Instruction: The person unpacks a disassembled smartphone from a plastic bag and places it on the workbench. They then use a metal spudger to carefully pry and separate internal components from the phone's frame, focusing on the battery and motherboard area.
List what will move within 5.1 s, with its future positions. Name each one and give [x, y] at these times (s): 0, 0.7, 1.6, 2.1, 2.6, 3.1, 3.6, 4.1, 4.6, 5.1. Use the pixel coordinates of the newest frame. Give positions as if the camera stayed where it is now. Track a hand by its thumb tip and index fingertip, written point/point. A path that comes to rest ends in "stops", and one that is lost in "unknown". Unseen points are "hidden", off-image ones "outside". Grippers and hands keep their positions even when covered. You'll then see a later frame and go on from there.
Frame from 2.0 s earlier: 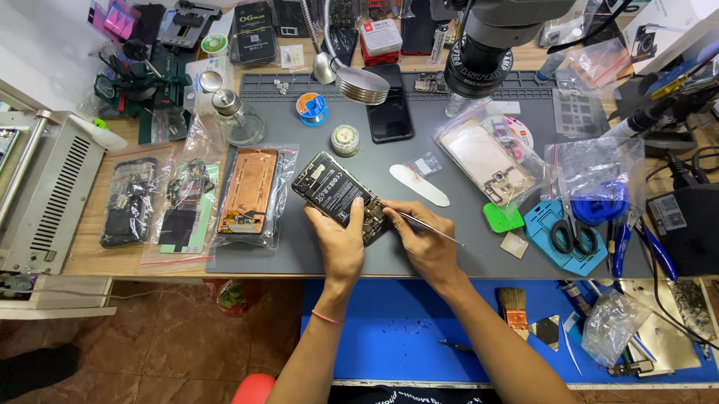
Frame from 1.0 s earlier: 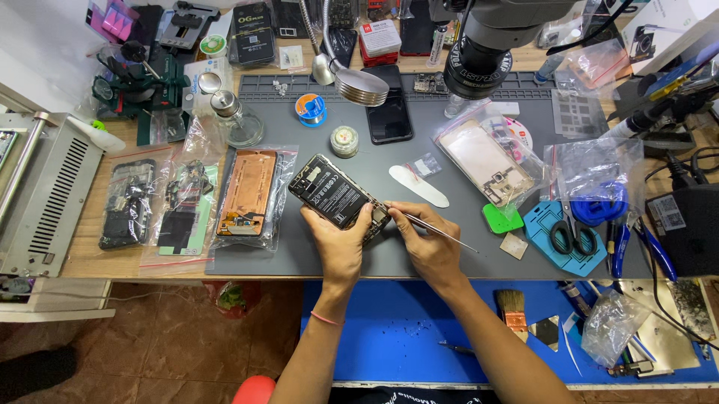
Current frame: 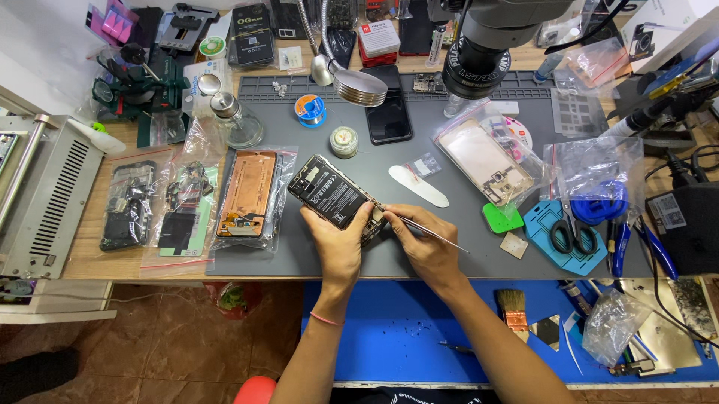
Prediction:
right hand: [389, 212]/[386, 210] [388, 211]/[385, 210] [387, 210]/[383, 208] [388, 208]/[386, 206] [389, 209]/[386, 206] [391, 207]/[389, 203] [390, 210]/[389, 206] [388, 210]/[387, 207] [385, 210]/[381, 209] [396, 202]/[388, 192]

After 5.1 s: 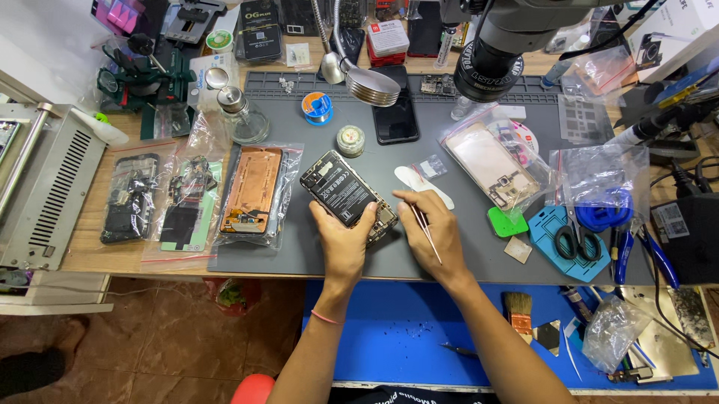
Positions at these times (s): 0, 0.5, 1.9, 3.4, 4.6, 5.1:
opened smartphone with exposed battery: [347, 196] [349, 195] [351, 196] [369, 192] [370, 207] [371, 208]
metal tweezers: [424, 229] [425, 232] [429, 230] [451, 187] [419, 214] [405, 213]
left hand: [380, 201]/[340, 193] [379, 205]/[341, 194] [372, 200]/[341, 185] [292, 198]/[329, 181] [346, 197]/[361, 170] [355, 199]/[365, 182]
right hand: [403, 203]/[395, 193] [391, 207]/[390, 203] [394, 206]/[391, 205] [420, 167]/[414, 158] [372, 204]/[372, 188] [361, 202]/[360, 194]

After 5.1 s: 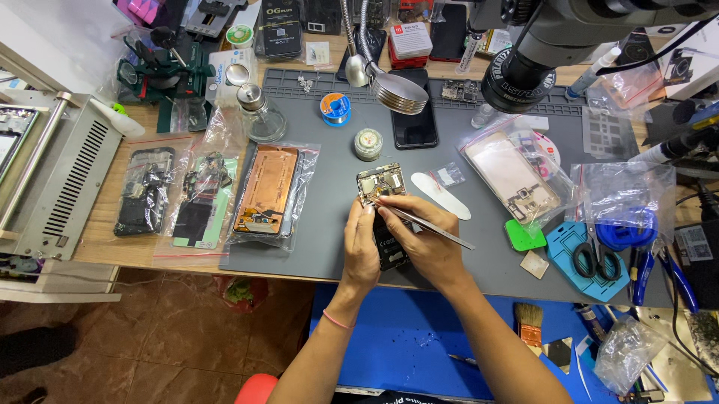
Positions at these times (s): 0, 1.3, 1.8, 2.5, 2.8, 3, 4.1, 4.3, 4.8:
metal tweezers: [425, 223] [417, 231] [420, 229] [417, 230] [413, 229] [412, 229] [415, 233] [414, 235] [410, 239]

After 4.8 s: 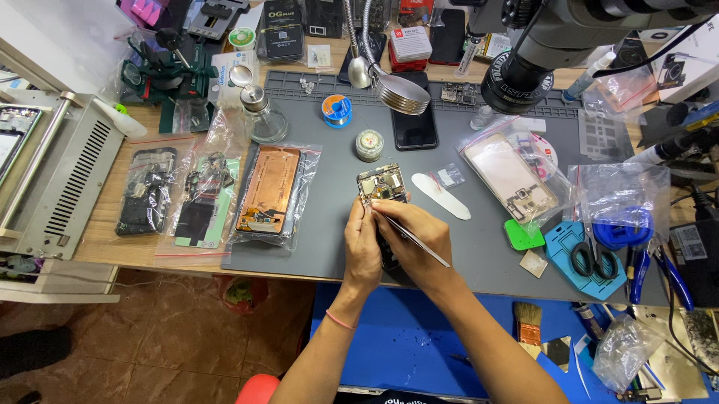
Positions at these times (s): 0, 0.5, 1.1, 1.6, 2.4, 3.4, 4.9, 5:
opened smartphone with exposed battery: [386, 214] [387, 214] [400, 245] [375, 191] [362, 176] stops
metal tweezers: [412, 237] [410, 237] [470, 194] [471, 200] [438, 223] [460, 208] stops
left hand: [371, 201]/[388, 190] [371, 199]/[389, 187] [406, 232]/[421, 220] [294, 165]/[346, 163] [390, 188]/[357, 169] [390, 192]/[355, 168] stops
right hand: [377, 213]/[373, 209] [377, 212]/[373, 208] [430, 184]/[419, 176] [433, 189]/[432, 168] [420, 199]/[417, 180] [424, 200]/[422, 198] [419, 200]/[417, 198] [419, 200]/[416, 197]

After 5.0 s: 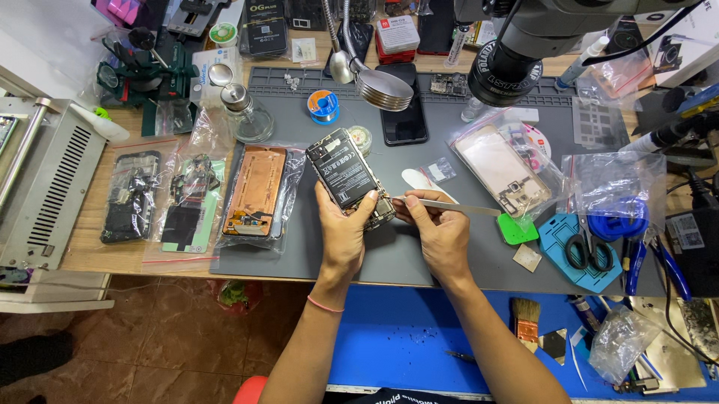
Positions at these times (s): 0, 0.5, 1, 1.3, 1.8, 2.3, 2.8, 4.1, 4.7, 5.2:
metal tweezers: [446, 205] [447, 205] [449, 207] [455, 209] [460, 223] [459, 219] [455, 216] stops
left hand: [375, 191]/[337, 167] [376, 191]/[338, 166] [376, 192]/[341, 169] [375, 192]/[347, 174] [369, 199]/[364, 178] [375, 195]/[350, 175] [378, 194]/[345, 171] [378, 192]/[344, 168] stops
right hand: [407, 198]/[405, 195] [406, 197]/[404, 196] [409, 196]/[406, 196] [419, 198]/[416, 197] [412, 213]/[410, 211] [415, 205]/[414, 203] stops

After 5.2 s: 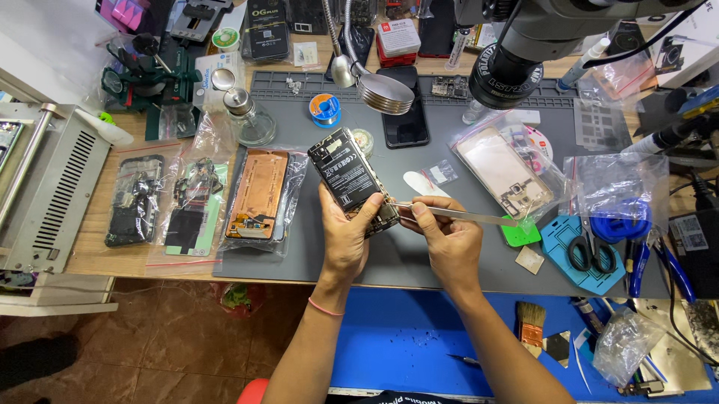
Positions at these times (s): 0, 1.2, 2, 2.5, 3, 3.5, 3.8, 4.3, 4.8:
metal tweezers: [456, 214] [427, 193] [421, 195] [421, 193] [418, 176] [463, 166] [445, 182] [436, 184] [435, 186]
left hand: [376, 192]/[343, 170] [385, 199]/[352, 167] [383, 204]/[351, 166] [379, 202]/[343, 165] [382, 203]/[342, 166] [379, 202]/[322, 167] [378, 202]/[324, 165] [381, 204]/[331, 163] [382, 205]/[331, 164]
right hand: [415, 205]/[413, 203] [399, 204]/[400, 206] [400, 201]/[403, 201] [398, 196]/[400, 191] [398, 190]/[399, 184] [459, 158]/[422, 173] [411, 175]/[409, 170] [400, 180]/[402, 173] [399, 181]/[399, 174]

